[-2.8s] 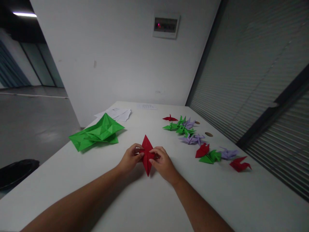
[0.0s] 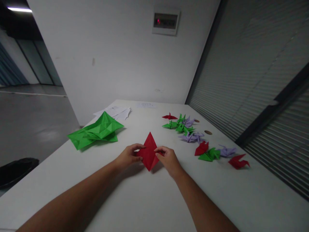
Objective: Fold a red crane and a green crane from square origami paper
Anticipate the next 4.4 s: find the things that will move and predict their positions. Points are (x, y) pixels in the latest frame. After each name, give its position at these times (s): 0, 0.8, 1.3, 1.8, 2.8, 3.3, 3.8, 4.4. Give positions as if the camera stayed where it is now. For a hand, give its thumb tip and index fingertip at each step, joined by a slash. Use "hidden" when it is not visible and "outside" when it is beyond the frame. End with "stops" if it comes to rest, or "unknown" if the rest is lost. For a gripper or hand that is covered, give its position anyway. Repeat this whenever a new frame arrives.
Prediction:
left hand: (144, 160)/(145, 149) (145, 163)/(146, 150) (144, 162)/(146, 150) (143, 157)/(145, 149) (142, 158)/(145, 152) (144, 157)/(143, 151) (145, 156)/(142, 149) (143, 153)/(140, 148)
right hand: (156, 153)/(154, 151) (155, 153)/(155, 152) (155, 155)/(154, 153) (154, 157)/(152, 152) (150, 157)/(150, 151) (150, 153)/(154, 150) (151, 156)/(155, 150) (154, 151)/(154, 151)

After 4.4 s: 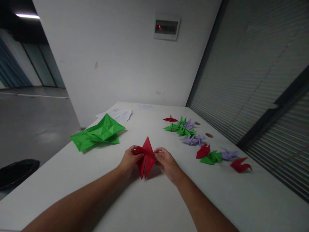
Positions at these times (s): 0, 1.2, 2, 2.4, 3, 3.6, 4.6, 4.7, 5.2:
partly folded red origami paper: (146, 157) (146, 158) (148, 160) (151, 155) (151, 157) (151, 156) (152, 159) stops
left hand: (145, 155)/(142, 151) (147, 156)/(143, 151) (149, 158)/(145, 153) (152, 161)/(146, 151) (152, 166)/(148, 154) (151, 166)/(147, 154) (149, 168)/(149, 156) stops
right hand: (155, 154)/(156, 153) (150, 157)/(152, 159) (150, 158)/(154, 162) (153, 152)/(155, 157) (154, 152)/(155, 156) (155, 152)/(157, 155) (156, 152)/(158, 156) (157, 151)/(159, 156) (160, 150)/(160, 153)

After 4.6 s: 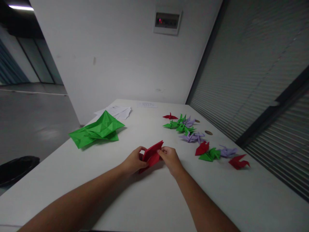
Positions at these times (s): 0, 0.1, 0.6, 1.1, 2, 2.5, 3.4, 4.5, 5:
partly folded red origami paper: (152, 156) (152, 156) (152, 157) (152, 156) (152, 155) (151, 157) (156, 159) (158, 167) (157, 169)
left hand: (148, 165)/(148, 153) (148, 165)/(148, 153) (148, 167)/(150, 155) (149, 166)/(150, 154) (150, 164)/(149, 151) (147, 151)/(147, 150) (152, 158)/(150, 157) (154, 166)/(150, 159) (154, 164)/(148, 157)
right hand: (156, 149)/(158, 153) (157, 148)/(159, 153) (159, 147)/(160, 150) (157, 148)/(159, 152) (155, 150)/(159, 157) (155, 150)/(158, 157) (151, 156)/(154, 151) stops

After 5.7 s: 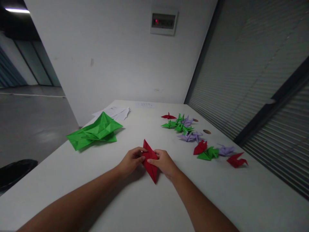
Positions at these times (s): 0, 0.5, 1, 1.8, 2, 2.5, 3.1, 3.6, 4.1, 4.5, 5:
partly folded red origami paper: (150, 161) (148, 167) (146, 170) (145, 158) (145, 158) (144, 160) (142, 159) (143, 161) (145, 162) (145, 163) (148, 161)
left hand: (147, 158)/(148, 153) (146, 153)/(145, 150) (141, 147)/(139, 147) (145, 156)/(140, 150) (145, 155)/(139, 150) (147, 158)/(141, 150) (145, 157)/(140, 149) (147, 158)/(141, 150) (147, 160)/(143, 151) (148, 161)/(143, 151) (144, 156)/(142, 150)
right hand: (146, 161)/(148, 156) (144, 167)/(147, 161) (144, 169)/(144, 165) (147, 154)/(150, 158) (147, 155)/(151, 157) (146, 157)/(149, 157) (148, 156)/(146, 157) (145, 158)/(147, 158) (145, 157)/(148, 159) (144, 159)/(146, 159) (146, 157)/(146, 155)

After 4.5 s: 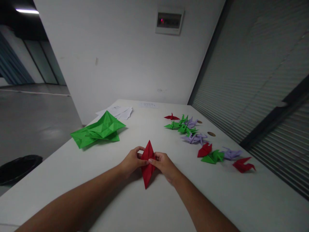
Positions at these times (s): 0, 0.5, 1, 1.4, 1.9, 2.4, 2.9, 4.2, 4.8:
left hand: (152, 162)/(147, 152) (147, 157)/(146, 150) (147, 157)/(146, 151) (149, 159)/(147, 152) (151, 162)/(147, 153) (152, 163)/(147, 153) (152, 165)/(148, 154) (149, 157)/(145, 157) (152, 160)/(152, 158)

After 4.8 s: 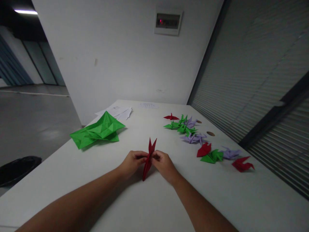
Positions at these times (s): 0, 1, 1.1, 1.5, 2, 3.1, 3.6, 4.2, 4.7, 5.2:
left hand: (151, 160)/(152, 158) (147, 157)/(143, 149) (147, 158)/(144, 149) (150, 159)/(145, 151) (148, 157)/(143, 149) (148, 157)/(146, 150) (145, 154)/(147, 149) (147, 157)/(147, 151) (150, 159)/(147, 153) (150, 159)/(144, 152)
right hand: (150, 158)/(149, 159) (153, 157)/(155, 152) (153, 156)/(156, 151) (149, 158)/(154, 152) (150, 156)/(150, 155) (149, 157)/(152, 157) (151, 155)/(154, 156) (150, 156)/(153, 156) stops

